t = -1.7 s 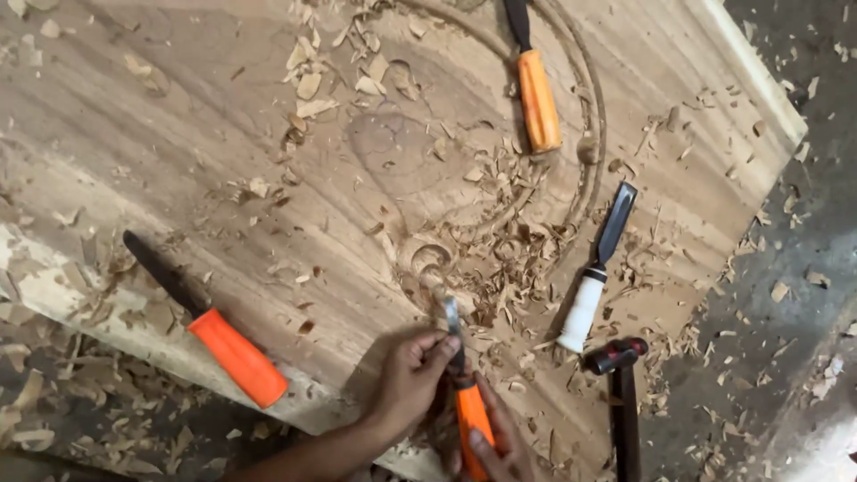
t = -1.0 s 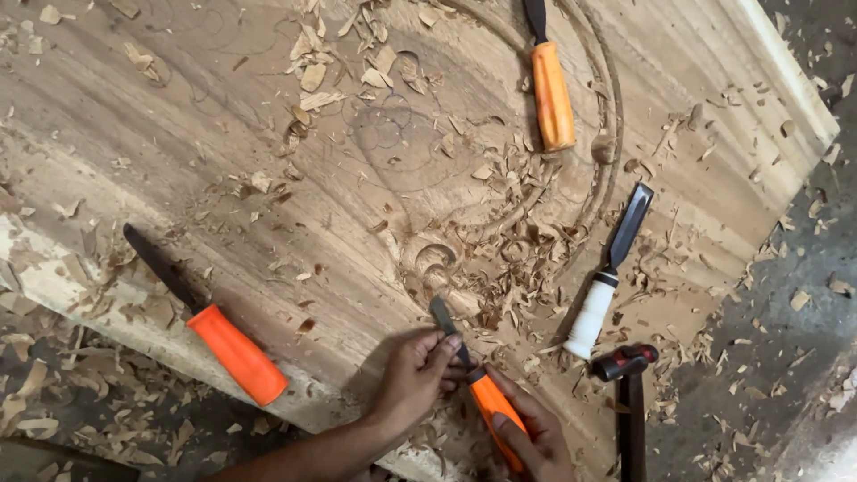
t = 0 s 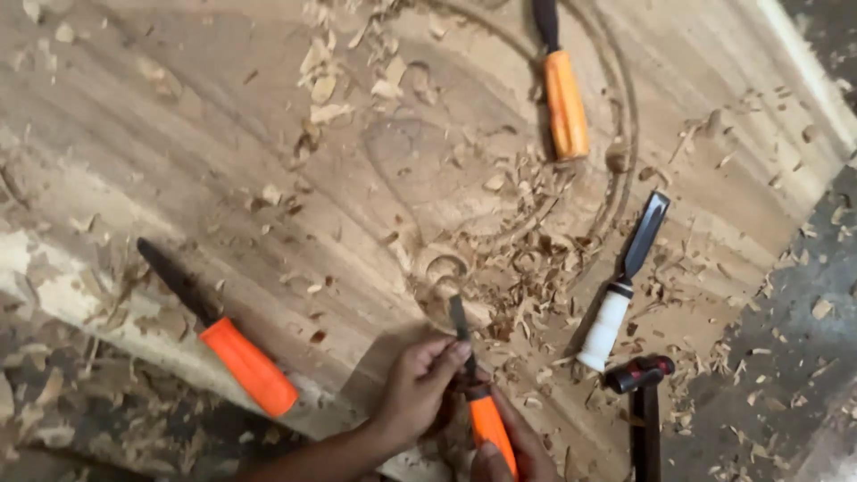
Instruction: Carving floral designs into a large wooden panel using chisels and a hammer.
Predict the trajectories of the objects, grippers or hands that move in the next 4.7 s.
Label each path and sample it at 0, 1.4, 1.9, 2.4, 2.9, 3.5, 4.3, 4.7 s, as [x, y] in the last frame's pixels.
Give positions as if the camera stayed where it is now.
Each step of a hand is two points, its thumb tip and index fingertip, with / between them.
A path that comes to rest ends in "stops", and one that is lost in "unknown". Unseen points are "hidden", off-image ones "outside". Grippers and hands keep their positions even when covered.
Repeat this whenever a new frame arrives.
narrow bent chisel with ribbed orange handle: [481, 399] [456, 393] [459, 398] [457, 399] [449, 391] [460, 380] [456, 401] [449, 396]
left hand: [458, 344]/[472, 357] [440, 338]/[454, 352] [437, 333]/[448, 347] [444, 345]/[460, 358] [435, 333]/[453, 348] [440, 321]/[452, 336] [451, 349]/[443, 362] [444, 339]/[442, 359]
right hand: [485, 431]/[488, 382] [485, 467]/[482, 415] [483, 450]/[492, 401] [461, 440]/[467, 379] [452, 435]/[458, 368] [458, 413]/[463, 353] [463, 435]/[459, 384] [458, 424]/[455, 372]

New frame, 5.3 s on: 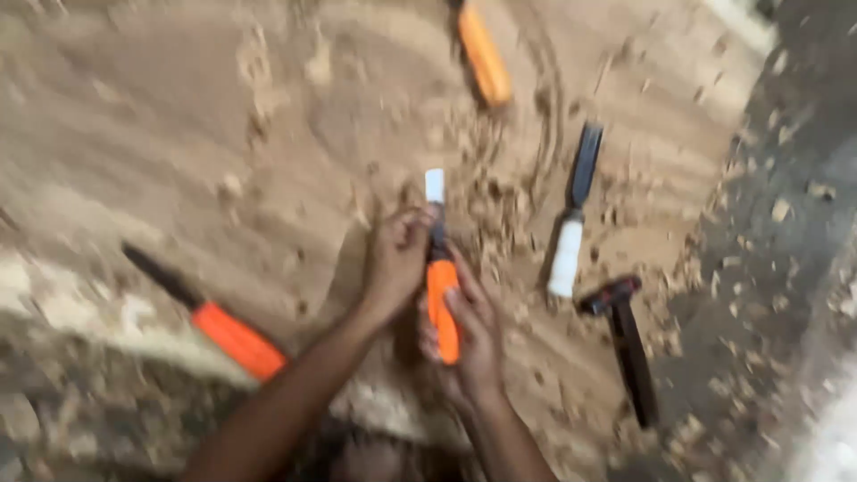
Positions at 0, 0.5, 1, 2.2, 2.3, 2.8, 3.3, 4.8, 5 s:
narrow bent chisel with ribbed orange handle: [441, 266] [436, 341] [435, 331] [424, 327] [425, 324] [432, 329] [448, 330] [444, 315] [458, 306]
left hand: [418, 231]/[427, 239] [424, 303]/[434, 311] [421, 285]/[435, 302] [413, 276]/[426, 297] [412, 276]/[426, 294] [427, 280]/[441, 294] [431, 292]/[442, 290] [423, 272]/[436, 277] [431, 269]/[442, 281]
right hand: [452, 314]/[454, 273] [445, 365]/[441, 320] [444, 351]/[440, 308] [431, 345]/[432, 300] [431, 344]/[432, 302] [431, 360]/[446, 313] [447, 366]/[460, 318] [445, 351]/[453, 299] [469, 352]/[475, 302]

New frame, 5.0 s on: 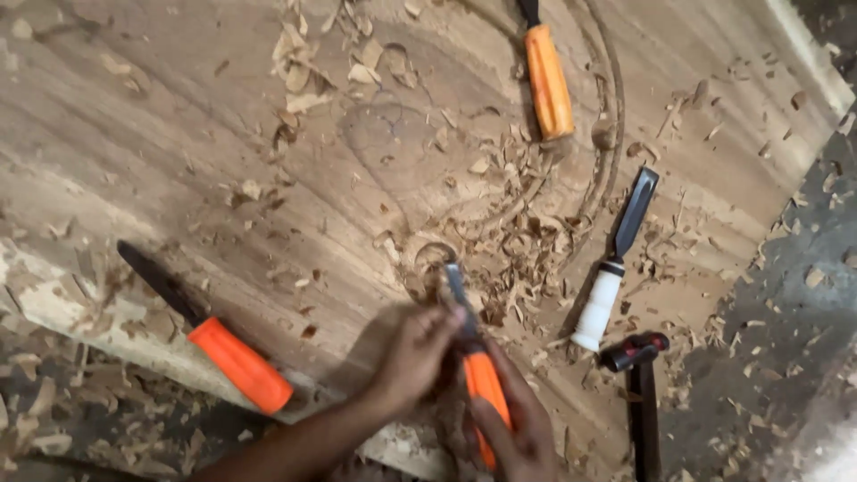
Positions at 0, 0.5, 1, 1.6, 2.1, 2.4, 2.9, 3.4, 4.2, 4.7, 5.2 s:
narrow bent chisel with ribbed orange handle: [475, 359] [461, 381] [443, 388] [458, 375] [441, 380] [481, 390] [513, 390] [534, 344] stops
chisel with thick red-orange handle: [204, 328] [204, 328] [204, 328] [204, 328] [204, 328] [204, 328] [204, 328] [201, 334] [412, 211] [452, 227] [487, 249]
red and black ball-peen hammer: [641, 392] [641, 392] [641, 392] [641, 392] [641, 392] [641, 392] [641, 392] [641, 392] [625, 390] [628, 409] [758, 479]
left hand: [452, 315]/[461, 328] [451, 346]/[444, 353] [442, 331]/[439, 346] [456, 318]/[463, 331] [443, 322]/[448, 338] [437, 325]/[440, 297] [444, 354]/[453, 318] [355, 424]/[376, 385] [471, 238]/[461, 213] [509, 242]/[492, 235] [549, 250]/[531, 249]
right hand: [481, 412]/[493, 354] [460, 416]/[471, 369] [459, 414]/[449, 365] [472, 408]/[465, 358] [459, 408]/[447, 360] [483, 418]/[492, 369] [488, 421]/[510, 378] [531, 379]/[560, 351] [620, 409]/[641, 393] [608, 421]/[613, 411] [712, 475]/[734, 455]

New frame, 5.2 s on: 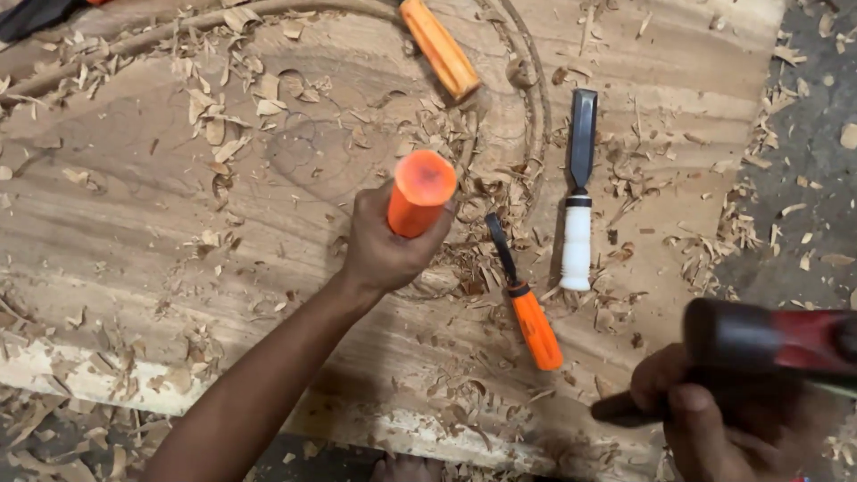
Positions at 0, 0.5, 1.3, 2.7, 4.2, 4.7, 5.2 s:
chisel with thick red-orange handle: [411, 225] [370, 235] [324, 233] [245, 227] [243, 202] stops
wide gouge with yellow-orange handle: [411, 7] [411, 7] [411, 7] [411, 7] [384, 233] [340, 257] [321, 254]
red and black ball-peen hammer: [750, 368] [442, 193] [550, 242] [648, 336] [670, 334] [447, 216] [438, 246]
left hand: [451, 204]/[439, 210] [411, 215]/[397, 177] [360, 217]/[340, 223] [347, 197]/[330, 140] [431, 215]/[419, 209] [405, 246]/[380, 196] [403, 275]/[403, 260]
right hand: [685, 377]/[710, 349] [479, 248]/[478, 157] [525, 289]/[559, 210] [626, 343]/[645, 316] [624, 353]/[661, 298] [490, 269]/[501, 204] [474, 283]/[472, 220]

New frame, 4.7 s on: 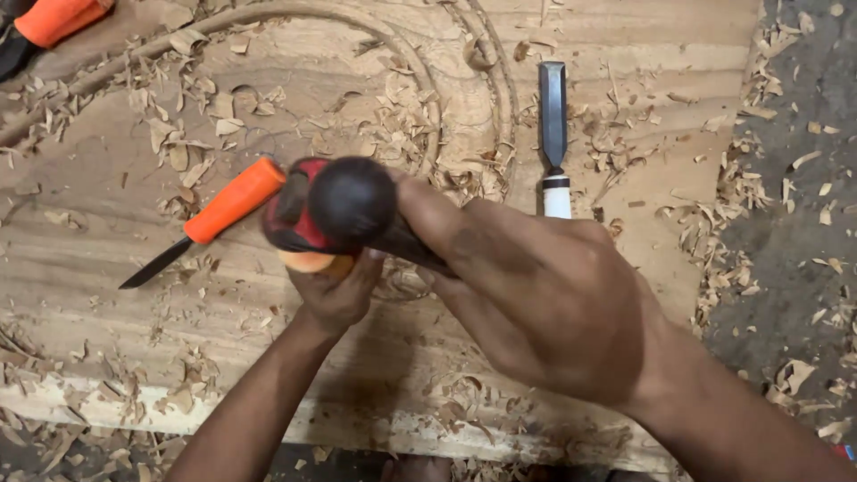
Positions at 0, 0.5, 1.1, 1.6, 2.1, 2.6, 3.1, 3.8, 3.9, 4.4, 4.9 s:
wide gouge with yellow-orange handle: [321, 265] [301, 264] [275, 262] [337, 251] [360, 253] [364, 301] [327, 293] [285, 238] [251, 243] [352, 378] [345, 350]
red and black ball-peen hammer: [368, 228] [356, 262] [472, 285] [489, 280] [397, 297] [381, 377] [487, 374] [549, 381] [609, 331] [663, 325] [658, 322]
left hand: [380, 250]/[348, 202] [385, 278]/[381, 263] [282, 255]/[271, 226] [369, 243]/[337, 221] [389, 247]/[378, 229] [375, 308]/[376, 290] [337, 316]/[300, 267] [258, 228]/[266, 203] [229, 230]/[234, 203] [378, 378]/[409, 345] [370, 355]/[397, 302]
right hand: [441, 274]/[422, 210] [418, 293]/[389, 230] [484, 326]/[481, 264] [502, 326]/[511, 274] [466, 332]/[445, 234] [447, 388]/[420, 321] [527, 388]/[524, 306] [558, 395]/[572, 327] [581, 365]/[602, 310] [648, 337]/[670, 304] [642, 331]/[672, 303]

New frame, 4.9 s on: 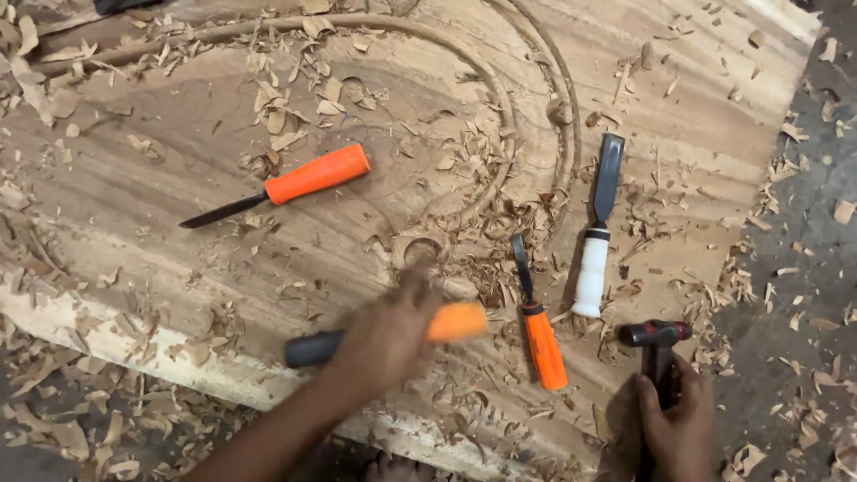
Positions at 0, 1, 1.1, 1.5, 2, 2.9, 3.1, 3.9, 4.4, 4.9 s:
narrow bent chisel with ribbed orange handle: [534, 313] [534, 313] [534, 313] [534, 313] [534, 313] [544, 308] [652, 316] [725, 233] [624, 215] [487, 270]
wide gouge with yellow-orange handle: [386, 335] [383, 331] [374, 329] [364, 342] [420, 397] [253, 283] [253, 286] [276, 302] stops
red and black ball-peen hammer: [656, 372] [653, 367] [655, 369] [657, 373] [660, 374] [691, 276] stops
flat chisel with white handle: [597, 230] [597, 230] [597, 230] [597, 230] [597, 230] [597, 230] [597, 230] [597, 230] [595, 224] [604, 194]
left hand: [403, 346]/[436, 302] [394, 340]/[432, 302] [391, 337]/[422, 292] [377, 350]/[406, 317] [435, 419]/[465, 379] [314, 318]/[318, 274] [337, 335]/[342, 292] [459, 323]/[451, 285] [443, 344]/[444, 326] [416, 341]/[416, 319]
right hand: [638, 379]/[668, 359] [637, 371]/[669, 359] [638, 374]/[669, 361] [642, 376]/[672, 363] [645, 376]/[674, 362] [545, 349]/[562, 322] [614, 344]/[637, 319] [681, 264]/[711, 240] [585, 251]/[605, 228] [497, 310]/[491, 276]

